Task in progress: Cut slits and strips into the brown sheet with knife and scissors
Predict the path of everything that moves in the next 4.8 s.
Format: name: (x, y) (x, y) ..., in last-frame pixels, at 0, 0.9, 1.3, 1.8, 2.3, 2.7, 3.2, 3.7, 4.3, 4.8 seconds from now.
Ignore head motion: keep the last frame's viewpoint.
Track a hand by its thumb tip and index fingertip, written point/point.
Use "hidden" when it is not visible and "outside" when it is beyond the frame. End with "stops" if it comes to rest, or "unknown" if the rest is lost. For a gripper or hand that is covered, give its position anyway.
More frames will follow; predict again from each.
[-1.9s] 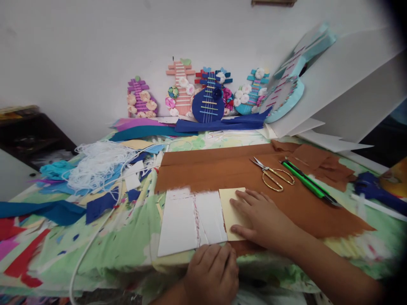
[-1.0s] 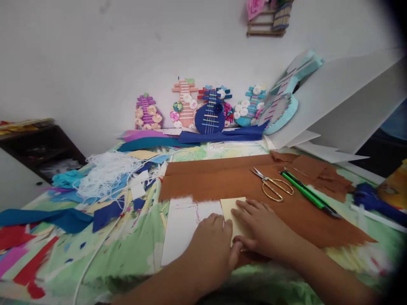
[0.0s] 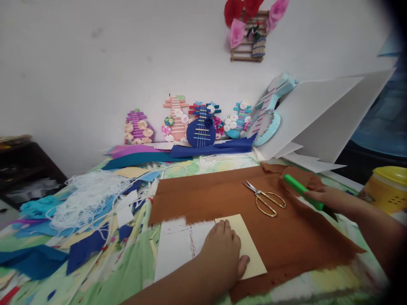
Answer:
green and black utility knife: (267, 188) (235, 182) (234, 180) (234, 185) (232, 187) (235, 188) (234, 191) (236, 189) stops

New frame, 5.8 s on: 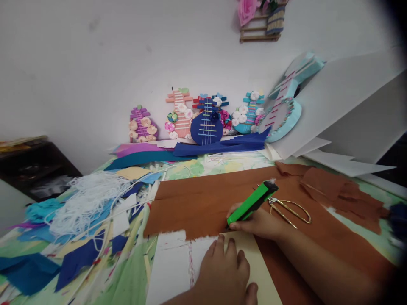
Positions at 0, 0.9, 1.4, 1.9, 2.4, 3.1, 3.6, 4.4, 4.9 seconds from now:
green and black utility knife: (252, 203) (251, 201) (253, 199) (254, 200) (253, 200) (255, 198) (257, 199) (257, 197) (260, 196)
right hand: (231, 227)/(229, 222) (234, 225)/(232, 222) (236, 226)/(235, 222) (235, 223)/(233, 219) (234, 223)/(233, 221) (238, 223)/(238, 221) (242, 225)/(241, 222) (245, 224)/(243, 222) (247, 224)/(245, 220)

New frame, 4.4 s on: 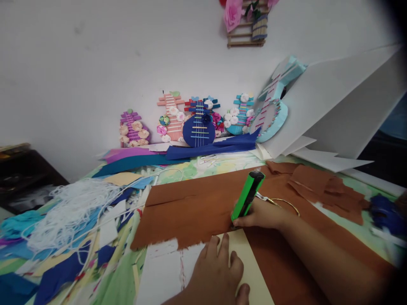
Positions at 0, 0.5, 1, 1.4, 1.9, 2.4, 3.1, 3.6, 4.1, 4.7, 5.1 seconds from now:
green and black utility knife: (248, 197) (250, 196) (251, 199) (249, 196) (251, 194) (249, 198) (249, 196) (251, 184) (276, 203) (274, 215) (275, 211)
left hand: (247, 292)/(236, 255) (247, 290)/(237, 251) (248, 288)/(240, 248) (249, 289)/(240, 248) (247, 289)/(240, 247) (248, 288)/(239, 247) (249, 289)/(240, 249) stops
right hand: (236, 225)/(235, 223) (238, 225)/(237, 221) (240, 227)/(239, 222) (240, 223)/(241, 219) (240, 220)/(241, 218) (239, 224)/(240, 223) (240, 224)/(243, 222) (241, 207)/(237, 199) (245, 214)/(256, 217) (244, 223)/(256, 225) (246, 221)/(259, 224)

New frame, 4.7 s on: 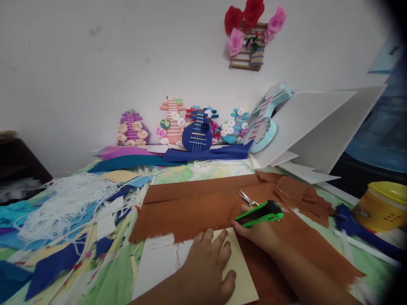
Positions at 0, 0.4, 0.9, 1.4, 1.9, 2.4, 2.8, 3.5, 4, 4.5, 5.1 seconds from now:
green and black utility knife: (259, 214) (260, 211) (261, 209) (261, 206) (257, 210) (256, 208) (257, 204) (256, 207) (254, 207) (254, 208) (257, 208)

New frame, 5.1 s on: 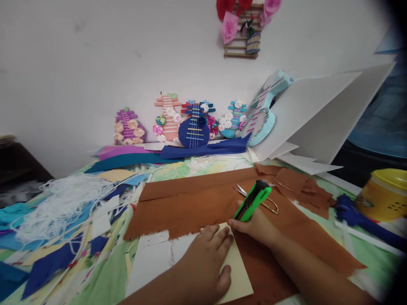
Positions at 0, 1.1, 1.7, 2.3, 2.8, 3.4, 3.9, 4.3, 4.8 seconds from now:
right hand: (229, 221)/(242, 219) (232, 215)/(243, 216) (233, 213)/(240, 218) (231, 220)/(242, 222) (230, 223)/(241, 223) (230, 221)/(242, 224) (230, 222)/(242, 223) (232, 221)/(241, 223) (230, 226)/(243, 230)

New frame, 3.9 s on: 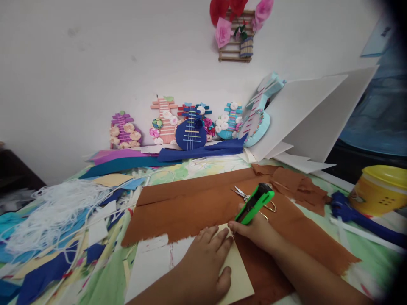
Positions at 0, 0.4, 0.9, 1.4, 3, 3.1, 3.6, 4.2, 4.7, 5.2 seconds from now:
green and black utility knife: (255, 204) (253, 203) (253, 206) (252, 212) (253, 213) (253, 216) (281, 231) (281, 247) (283, 247) (282, 243)
right hand: (229, 223)/(241, 224) (231, 222)/(240, 224) (229, 227)/(242, 230) (229, 231)/(242, 235) (231, 234)/(242, 236) (231, 235)/(241, 237) (241, 235)/(244, 238) (239, 242)/(244, 244) stops

